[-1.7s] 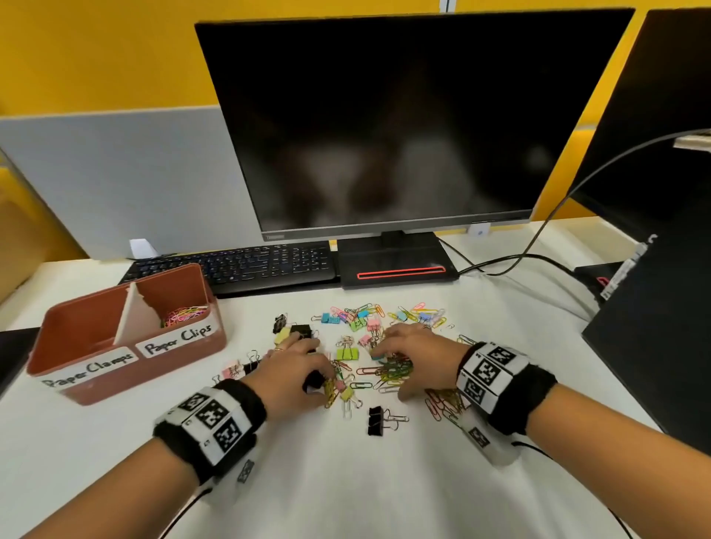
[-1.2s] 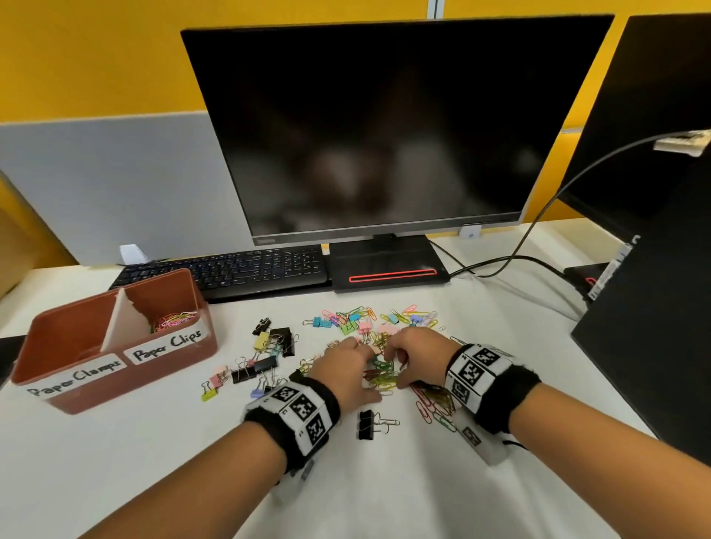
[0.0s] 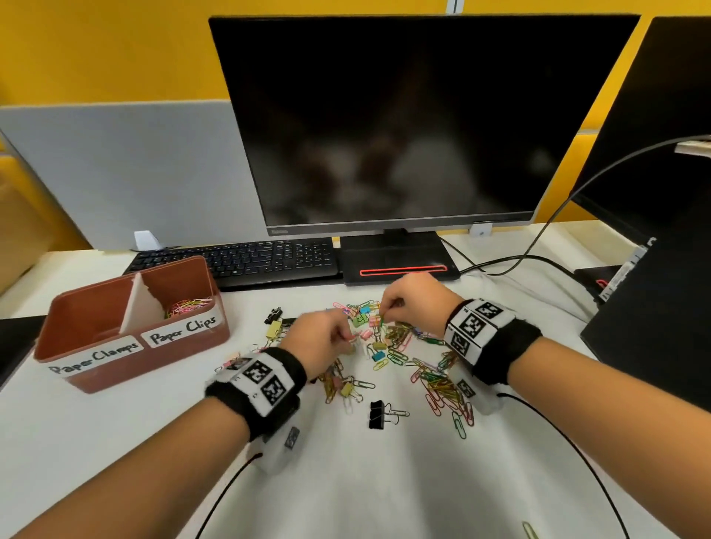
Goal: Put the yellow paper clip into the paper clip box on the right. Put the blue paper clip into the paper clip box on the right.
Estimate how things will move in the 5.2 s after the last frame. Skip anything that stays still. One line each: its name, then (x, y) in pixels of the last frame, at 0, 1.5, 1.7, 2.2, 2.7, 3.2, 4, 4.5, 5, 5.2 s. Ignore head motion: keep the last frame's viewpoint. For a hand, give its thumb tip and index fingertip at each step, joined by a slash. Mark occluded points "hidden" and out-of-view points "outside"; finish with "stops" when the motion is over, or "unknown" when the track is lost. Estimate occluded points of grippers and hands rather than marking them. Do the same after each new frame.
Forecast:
yellow paper clip: (530, 531) (530, 531) (519, 515) hidden hidden hidden hidden hidden hidden hidden
bunch of colored paper clips: (442, 389) (442, 389) (442, 389) (458, 387) (441, 367) (409, 340) (158, 256) hidden hidden hidden
left hand: (352, 342)/(349, 339) (426, 425)/(417, 395) (452, 418)/(438, 389) (450, 406)/(443, 369) (426, 368)/(424, 361) (400, 337)/(393, 330) (149, 269)/(157, 263) (245, 310)/(248, 297) (327, 386)/(341, 364) (333, 373)/(336, 361)
right hand: (381, 316)/(380, 316) outside/(511, 476) outside/(540, 507) (474, 423)/(482, 403) (455, 385)/(455, 369) (439, 363)/(450, 367) (168, 262)/(178, 253) (250, 300)/(254, 288) (406, 392)/(395, 350) (392, 384)/(377, 349)

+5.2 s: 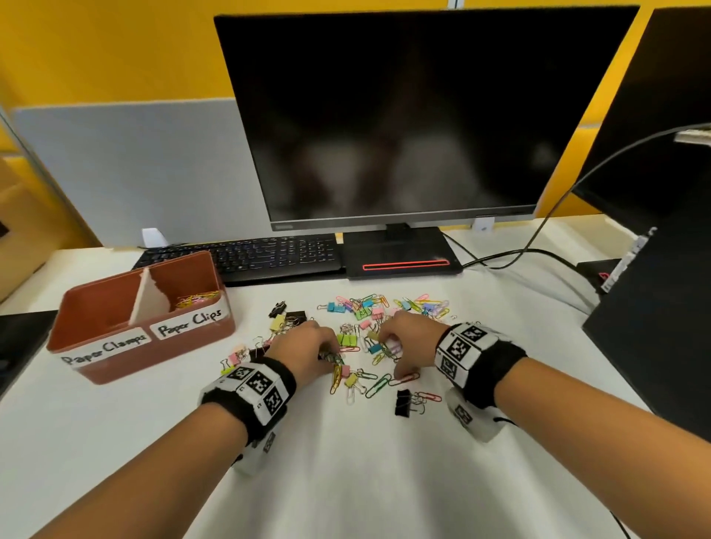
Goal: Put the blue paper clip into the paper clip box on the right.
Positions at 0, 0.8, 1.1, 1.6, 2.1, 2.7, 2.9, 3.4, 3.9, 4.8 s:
small bunch of paper clips: hidden hidden (333, 351) (326, 332) (186, 267) hidden hidden hidden hidden hidden
small bunch of yellow and red paper clips: hidden hidden (376, 351) (378, 348) (257, 256) hidden hidden hidden hidden hidden
left hand: (336, 365)/(339, 353) (328, 357)/(333, 334) (330, 346)/(336, 340) (324, 328)/(332, 326) (191, 266)/(193, 257) (173, 273)/(179, 255) (256, 316)/(261, 298) (355, 330)/(352, 317) (348, 282)/(346, 279) (342, 294)/(345, 293)
right hand: (395, 375)/(380, 341) (384, 366)/(377, 336) (381, 357)/(378, 345) (382, 354)/(383, 348) (246, 254)/(250, 250) (190, 270)/(200, 270) (299, 300)/(305, 294) (437, 332)/(440, 292) (432, 318)/(426, 297) (398, 309)/(391, 304)

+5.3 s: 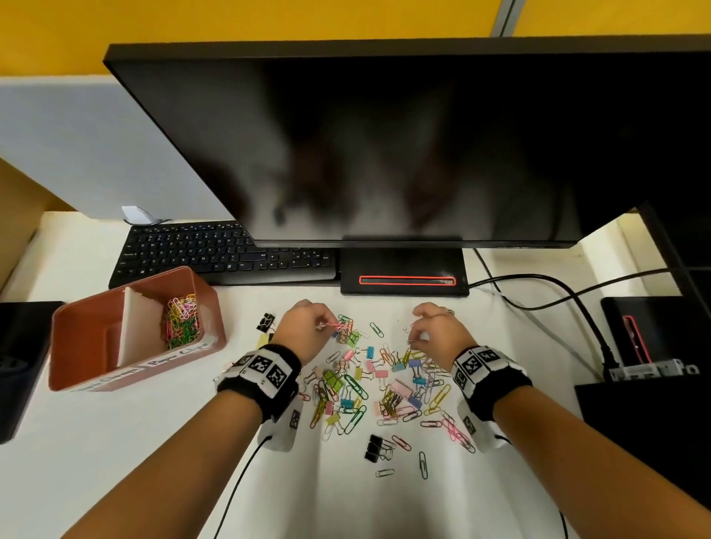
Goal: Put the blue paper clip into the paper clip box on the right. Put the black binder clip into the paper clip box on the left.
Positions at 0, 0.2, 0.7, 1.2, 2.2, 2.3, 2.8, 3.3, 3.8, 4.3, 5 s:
bunch of pink and green paper clips: (334, 326) (352, 318) (349, 329) (344, 321) (302, 319) (297, 325) (303, 349) (273, 338) (238, 326) (197, 311) hidden
few pink paper clips: hidden hidden (404, 345) (371, 329) (359, 340) (358, 338) (374, 345) (343, 335) (307, 324) (266, 311) hidden
left hand: (334, 324)/(335, 327) (357, 317)/(348, 321) (348, 332)/(347, 326) (340, 320)/(341, 316) (305, 323)/(302, 325) (300, 327)/(296, 332) (290, 351)/(305, 336) (305, 358)/(306, 354) (293, 365)/(301, 356) (201, 315)/(198, 319) (252, 377)/(259, 354)
right hand: (411, 343)/(410, 343) (417, 336)/(411, 337) (407, 343)/(406, 338) (365, 335)/(370, 319) (367, 336)/(364, 339) (367, 337)/(365, 339) (380, 343)/(376, 344) (376, 344)/(370, 345) (377, 347)/(375, 350) (266, 308)/(264, 313) (315, 370)/(317, 362)

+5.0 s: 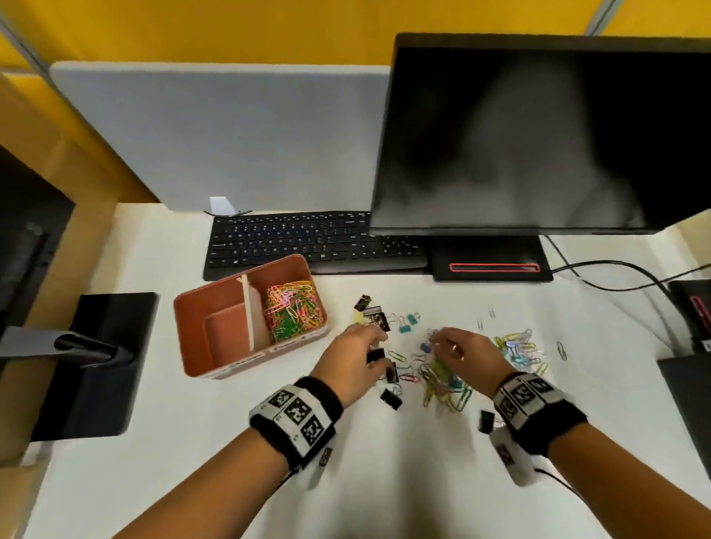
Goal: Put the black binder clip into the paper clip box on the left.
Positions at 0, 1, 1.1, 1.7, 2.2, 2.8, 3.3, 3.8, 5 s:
bunch of green paper clips: hidden hidden hidden hidden hidden hidden (456, 375) (452, 370) (451, 353)
left hand: (389, 357)/(388, 336) (376, 358)/(388, 338) (392, 353)/(391, 337) (411, 363)/(409, 357) (401, 365)/(410, 366) (436, 393)/(431, 371) (419, 369)/(423, 365) (430, 369)/(431, 367) (422, 376)/(420, 354)
right hand: (436, 351)/(431, 343) (452, 342)/(439, 340) (457, 346)/(446, 345) (430, 378)/(424, 361) (434, 362)/(430, 361) (473, 398)/(457, 363) (470, 375)/(462, 373) (462, 378)/(460, 375) (467, 368)/(461, 352)

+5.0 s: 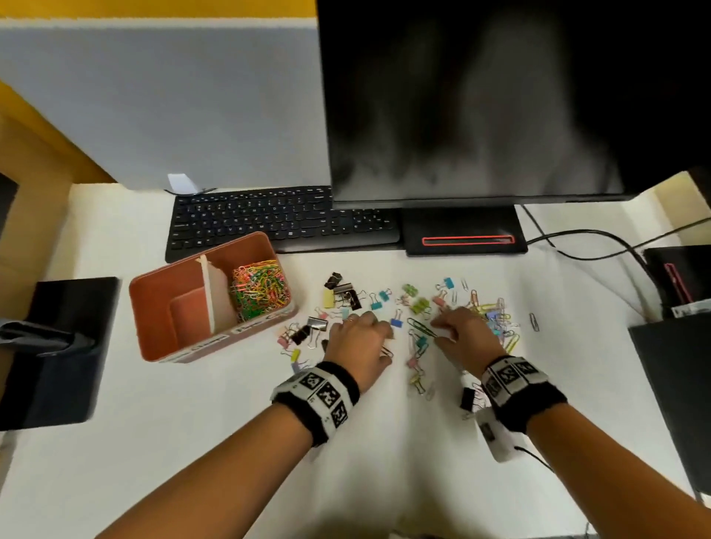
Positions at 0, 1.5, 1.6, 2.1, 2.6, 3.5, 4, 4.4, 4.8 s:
black binder clip: (468, 399) (468, 399) (468, 399) (468, 399) (468, 399) (450, 406) (405, 352) stops
bunch of green paper clips: (422, 328) (450, 363) (460, 381) (437, 376) (427, 368) (508, 385) (498, 409) (496, 395) (514, 379)
white paper clip: hidden hidden hidden (472, 446) (472, 446) (472, 446) (480, 450) (472, 407) (463, 404)
left hand: (390, 352)/(389, 330) (419, 368)/(410, 370) (419, 389)/(420, 382) (405, 371)/(400, 347) (403, 363)/(400, 363) (446, 433)/(455, 413) (464, 462)/(473, 453) (455, 419)/(463, 412) (441, 427)/(447, 416)
right hand: (438, 342)/(433, 326) (462, 361)/(453, 360) (471, 379)/(461, 377) (447, 377)/(428, 359) (439, 364)/(430, 364) (516, 387)/(505, 382) (511, 410)/(503, 411) (509, 392)/(497, 392) (521, 377)/(512, 377)

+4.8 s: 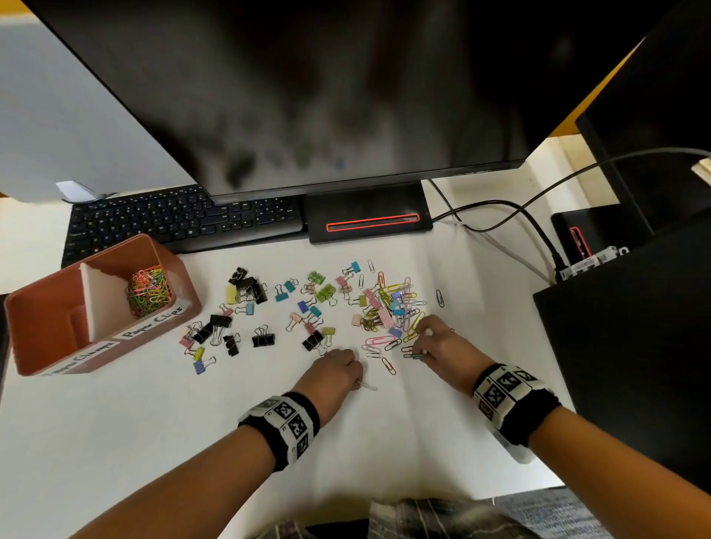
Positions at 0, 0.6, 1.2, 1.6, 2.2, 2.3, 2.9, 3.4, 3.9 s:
bunch of green paper clips: (414, 356) (404, 339) (385, 343) (370, 335) (113, 281) (122, 278) hidden hidden hidden
white paper clip: (369, 386) (372, 350) hidden hidden hidden hidden hidden hidden hidden
left hand: (346, 410)/(349, 399) (369, 350)/(373, 330) (362, 342)/(371, 334) (329, 343)/(345, 329) (112, 290)/(112, 293) (98, 289)/(107, 279) (355, 345)/(345, 334) (358, 355)/(358, 335) (352, 340)/(358, 338)
right hand: (420, 353)/(414, 354) (412, 341)/(402, 333) (404, 339)/(394, 340) (381, 334)/(374, 338) (109, 292)/(110, 276) (112, 290)/(114, 261) (420, 309)/(417, 286) (403, 329)/(393, 294) (419, 319)/(413, 304)

